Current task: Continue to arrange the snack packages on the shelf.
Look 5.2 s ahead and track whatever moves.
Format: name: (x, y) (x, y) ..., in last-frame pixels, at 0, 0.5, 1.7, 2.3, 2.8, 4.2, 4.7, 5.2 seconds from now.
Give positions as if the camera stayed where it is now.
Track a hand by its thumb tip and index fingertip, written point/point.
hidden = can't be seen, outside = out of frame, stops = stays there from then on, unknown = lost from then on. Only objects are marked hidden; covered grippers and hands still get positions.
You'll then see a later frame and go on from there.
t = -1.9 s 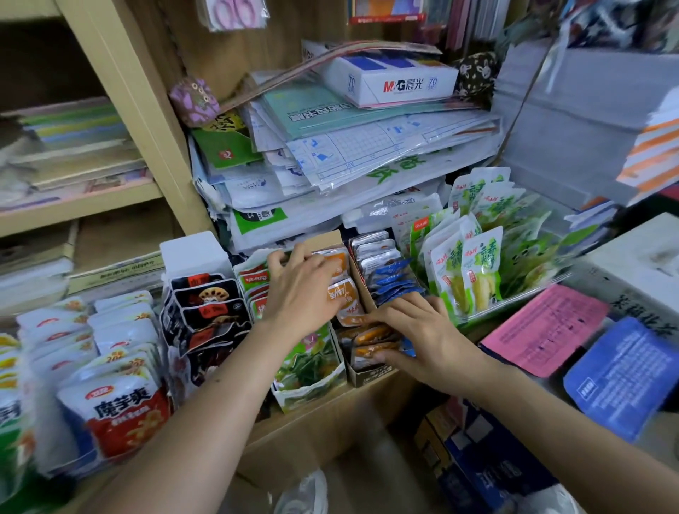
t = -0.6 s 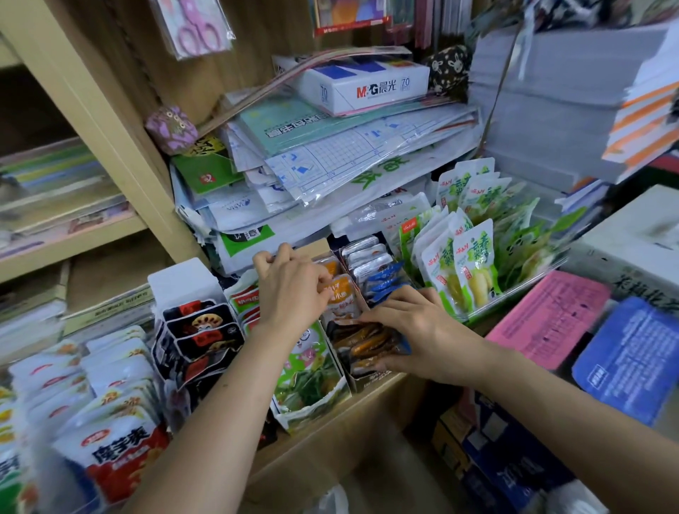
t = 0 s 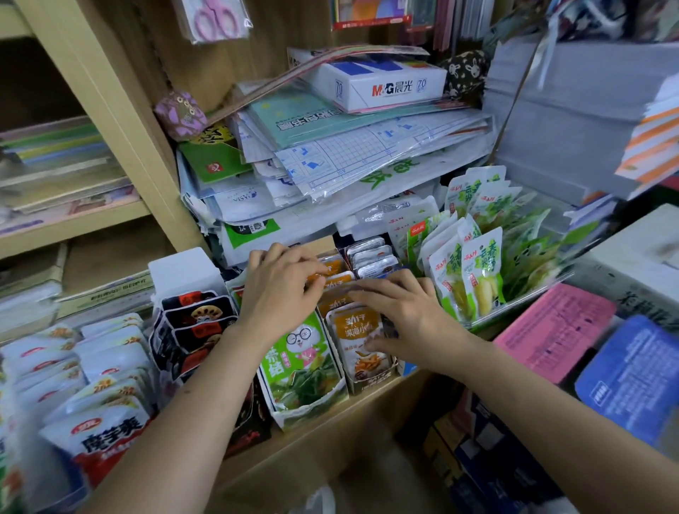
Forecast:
orange snack packets: (353, 329) (353, 331) (336, 312) stops
green rabbit-print snack packets: (296, 355) (296, 355) (296, 355) (289, 363) (288, 363) (291, 352) (291, 358) (285, 345)
left hand: (325, 270)/(329, 264) (334, 284)/(340, 276) (298, 357)/(276, 298) (299, 376)/(295, 364) (271, 327)/(290, 328) (286, 354)/(295, 341) (286, 329)/(285, 318) (267, 304)/(277, 296)
right hand: (366, 347)/(352, 292) (375, 347)/(361, 297) (328, 380)/(316, 312) (307, 376)/(301, 305) (312, 384)/(318, 361) (317, 398)/(306, 375) (323, 406)/(308, 380) (315, 368)/(315, 357)

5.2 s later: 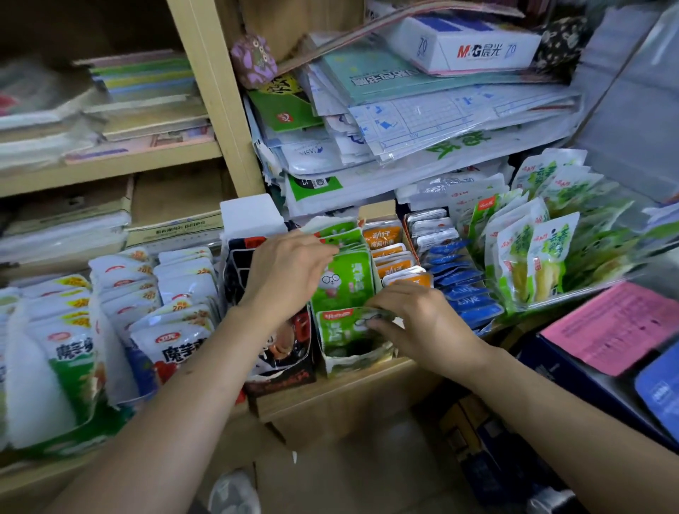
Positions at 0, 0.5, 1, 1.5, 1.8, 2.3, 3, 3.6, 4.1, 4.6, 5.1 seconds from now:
green rabbit-print snack packets: (345, 297) (340, 293) (343, 293) (345, 299) (348, 306) (347, 303) (348, 309) (333, 309) stops
black lotus-root snack packet: hidden hidden hidden hidden hidden hidden hidden (257, 278) (252, 267) (285, 238) (287, 245)
black lotus-root snack packet: hidden hidden hidden hidden hidden hidden hidden hidden hidden (250, 273) (263, 267)
left hand: (329, 256)/(338, 251) (321, 240)/(330, 228) (329, 266)/(325, 234) (316, 262)/(320, 238) (328, 266)/(329, 261) (324, 248)/(330, 247) (324, 270)/(336, 253) (258, 317)/(259, 285) (221, 260)/(228, 249) (265, 291)/(237, 244) (243, 282)/(260, 248)
right hand: (370, 323)/(371, 312) (354, 282)/(354, 253) (354, 280)/(349, 235) (375, 288)/(368, 251) (383, 286)/(372, 246) (403, 312)/(394, 263) (415, 322)/(401, 261) (297, 337)/(297, 286) (283, 252)/(296, 266) (310, 238)/(321, 258) (316, 235)/(315, 233)

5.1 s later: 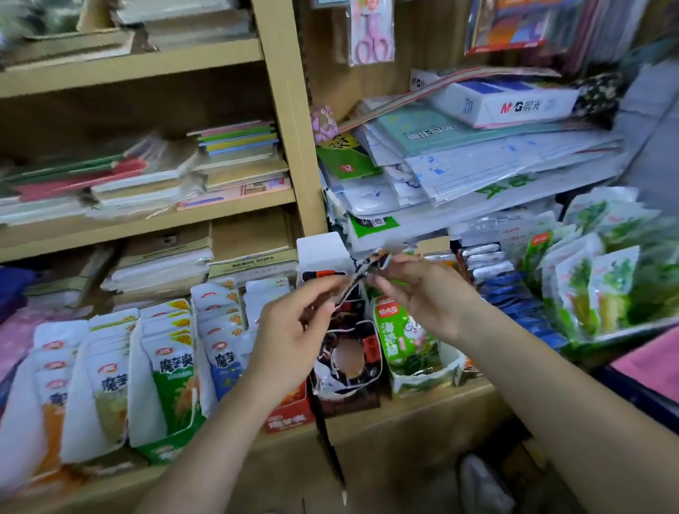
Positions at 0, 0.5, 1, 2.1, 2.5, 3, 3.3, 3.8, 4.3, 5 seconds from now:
black lotus-root snack packet: (366, 273) (375, 285) (378, 260) (262, 276) (251, 274) (302, 280) (329, 266) (338, 228) (335, 253) (323, 273)
black lotus-root snack packet: (345, 293) hidden hidden hidden hidden hidden hidden hidden hidden (253, 264)
left hand: (330, 304)/(349, 275) (328, 327)/(354, 305) (365, 362)/(352, 310) (267, 271)/(258, 270) (253, 269)/(247, 269) (292, 272)/(285, 255) (325, 281)/(301, 241) (312, 251)/(305, 247) (307, 277)/(295, 270) (225, 246)/(219, 257)
right hand: (387, 266)/(387, 264) (380, 291)/(376, 268) (388, 272)/(384, 249) (348, 297)/(332, 270) (341, 297)/(322, 281) (322, 286)/(319, 248) (350, 251)/(361, 269) (363, 226)/(356, 224) (362, 237)/(353, 240) (341, 263)/(349, 279)

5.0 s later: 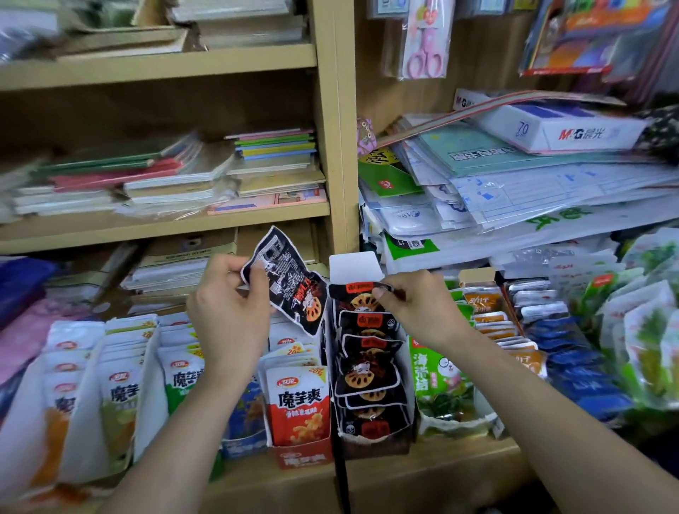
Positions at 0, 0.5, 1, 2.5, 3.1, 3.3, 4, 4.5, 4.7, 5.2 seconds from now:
black lotus-root snack packet: (286, 281) (280, 278) (327, 271) (372, 300) (361, 302) stops
left hand: (259, 259)/(251, 271) (249, 262)/(242, 273) (285, 265)/(279, 265) (356, 323)/(361, 318) (341, 318)/(349, 309) (339, 324)/(345, 307) (371, 410)/(360, 363) (355, 384)/(358, 381) (358, 370)/(360, 368) (381, 406)/(375, 375)
right hand: (378, 287)/(387, 307) (371, 306)/(355, 300) (383, 289)/(379, 269) (393, 277)/(382, 271) (379, 356)/(378, 337) (384, 426)/(370, 366) (381, 364)/(377, 355) (391, 402)/(376, 360) (384, 396)/(377, 358) (384, 332)/(385, 324)

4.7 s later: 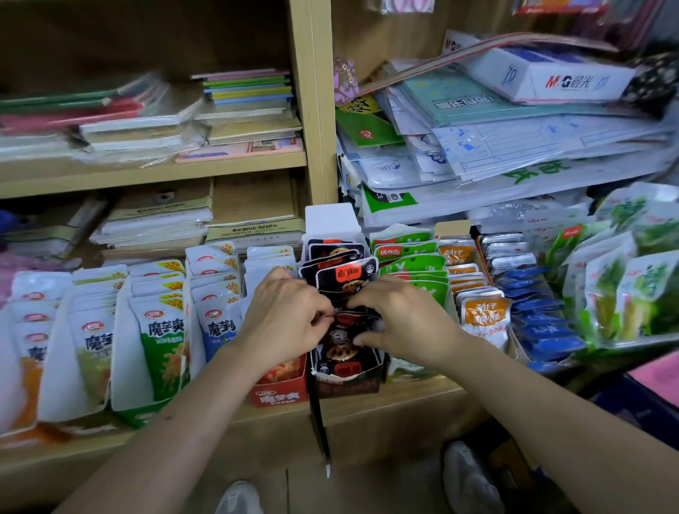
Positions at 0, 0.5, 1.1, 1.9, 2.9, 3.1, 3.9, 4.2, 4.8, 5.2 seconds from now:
display box of black snack packets: (345, 313) (345, 313) (345, 313) (351, 328) (354, 329) (367, 346) stops
left hand: (332, 318)/(334, 316) (352, 349)/(348, 323) (341, 296)/(329, 297) (384, 431)/(391, 397) (352, 346)/(348, 295) (360, 359)/(354, 304) (366, 372)/(361, 324) (376, 382)/(367, 316) (356, 354)/(361, 313) (356, 354)/(361, 315)
right hand: (356, 341)/(350, 306) (357, 281)/(359, 274) (358, 312)/(354, 277) (384, 335)/(386, 330) (382, 430)/(389, 414) (413, 456)/(420, 449) (416, 454)/(394, 392) (416, 431)/(386, 359) (426, 422)/(426, 432) (431, 428)/(419, 427)

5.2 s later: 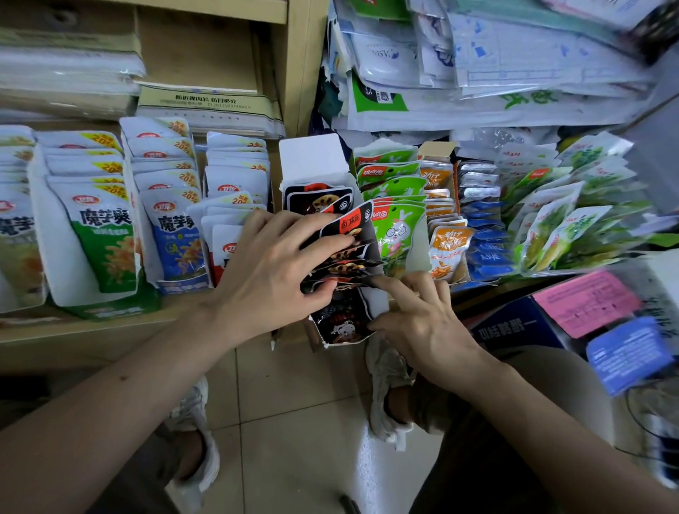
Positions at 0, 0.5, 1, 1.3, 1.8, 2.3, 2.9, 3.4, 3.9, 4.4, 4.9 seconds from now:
left hand: (332, 269)/(341, 232) (334, 278)/(345, 238) (334, 275)/(340, 234) (337, 273)/(332, 246) (347, 300)/(363, 287) (341, 286)/(357, 273) (339, 279)/(351, 265) (333, 280)/(346, 263) (331, 265)/(337, 261) (333, 271)/(337, 262) (334, 275)/(339, 261)
right hand: (384, 330)/(374, 329) (382, 304)/(392, 302) (368, 306)/(379, 288) (366, 385)/(361, 353) (363, 396)/(344, 325) (363, 384)/(354, 335) (348, 348)/(334, 302) (343, 345)/(344, 303) (337, 344)/(337, 316) (348, 348)/(339, 323) (364, 330)/(352, 301)

